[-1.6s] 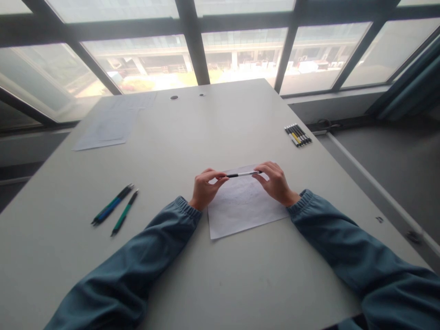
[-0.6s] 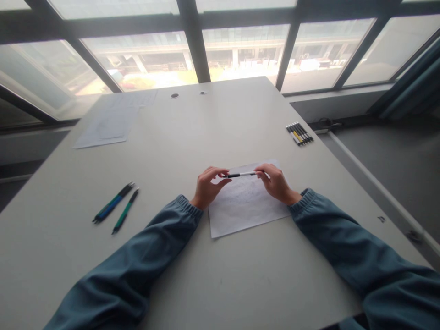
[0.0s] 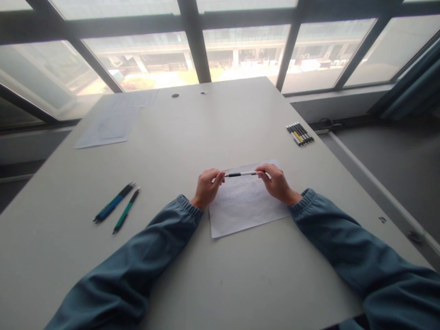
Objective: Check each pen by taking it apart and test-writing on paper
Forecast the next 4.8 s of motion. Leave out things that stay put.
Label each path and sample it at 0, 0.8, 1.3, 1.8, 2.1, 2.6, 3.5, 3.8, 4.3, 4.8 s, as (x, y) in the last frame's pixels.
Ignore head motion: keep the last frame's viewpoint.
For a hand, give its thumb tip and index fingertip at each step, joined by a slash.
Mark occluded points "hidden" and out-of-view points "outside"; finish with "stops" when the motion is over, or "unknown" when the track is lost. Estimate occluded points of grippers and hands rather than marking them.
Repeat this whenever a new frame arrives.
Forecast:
white pen with black grip: (243, 173) (244, 172) (243, 173) (244, 173) (244, 173) (243, 176) (244, 175) (244, 177) (255, 172) (271, 180)
left hand: (224, 173)/(222, 185) (230, 178)/(228, 172) (224, 173)/(224, 184) (229, 176)/(227, 176) (230, 178)/(227, 167) (226, 174)/(223, 186) (229, 175)/(227, 180) (229, 178)/(228, 184) (230, 182)/(233, 182) (223, 175)/(227, 175)
right hand: (258, 173)/(256, 174) (258, 172)/(257, 174) (258, 173)/(256, 175) (258, 173)/(256, 175) (258, 172)/(257, 175) (257, 174)/(255, 177) (259, 174)/(255, 178) (258, 174)/(253, 178) (270, 157)/(265, 163) (273, 158)/(268, 164)

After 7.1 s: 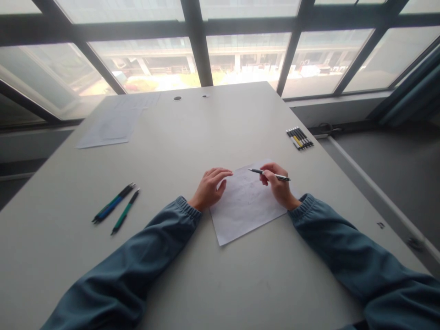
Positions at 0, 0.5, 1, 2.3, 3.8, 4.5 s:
white pen with black grip: (269, 174) (252, 182) (246, 174) (239, 173) (291, 143) (293, 140)
left hand: (226, 183)/(235, 178) (234, 187)/(233, 184) (230, 179)/(228, 179) (222, 174)/(221, 174) (224, 175)/(225, 178) (224, 175)/(225, 177)
right hand: (266, 169)/(262, 169) (255, 180)/(249, 180) (267, 165)/(256, 171) (261, 174)/(257, 176) (299, 156)/(298, 158) (299, 153)/(299, 156)

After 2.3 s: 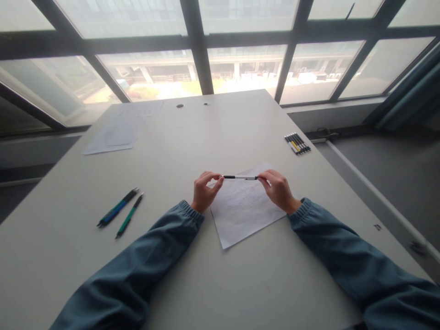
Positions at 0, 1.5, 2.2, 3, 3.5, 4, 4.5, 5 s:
white pen with black grip: (240, 178) (288, 148) stops
left hand: (223, 179)/(222, 179) (225, 180)/(226, 182) (225, 180)/(226, 181) (224, 180)/(226, 181) (224, 180)/(226, 181) (224, 180)/(226, 180) (232, 192)/(231, 180) (221, 186)/(221, 179)
right hand: (260, 179)/(257, 180) (297, 160)/(297, 162) (297, 158)/(297, 160) (296, 157)/(297, 159) (296, 157)/(297, 159) (296, 157)/(298, 159) (278, 169)/(271, 170) (270, 179)/(263, 181)

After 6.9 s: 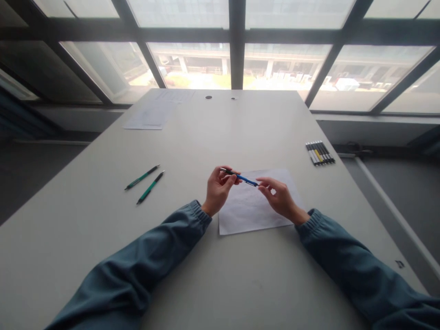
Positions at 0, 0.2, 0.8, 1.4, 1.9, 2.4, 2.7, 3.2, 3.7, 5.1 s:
blue pen with black grip: (241, 178) (246, 177) (253, 176) stops
left hand: (236, 176)/(231, 170) (239, 177)/(234, 174) (234, 179)/(233, 176) (233, 178)/(232, 177) stops
right hand: (262, 186)/(257, 181) (265, 183)/(262, 182) (272, 178)/(270, 175) (271, 178)/(271, 176) stops

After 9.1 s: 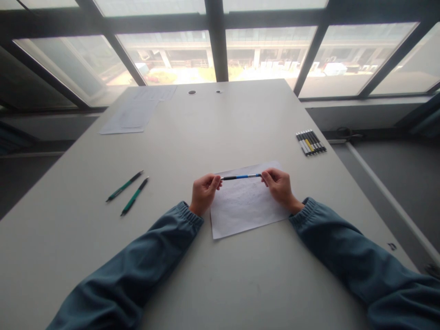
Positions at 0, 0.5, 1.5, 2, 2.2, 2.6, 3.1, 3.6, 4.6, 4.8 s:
left hand: (220, 177)/(221, 185) (220, 177)/(221, 186) (220, 176)/(221, 188) (221, 176)/(222, 189) (221, 177)/(222, 189) (221, 178)/(223, 188) (227, 183)/(226, 178) (225, 183)/(224, 184) (226, 182)/(224, 175) (228, 183)/(225, 177)

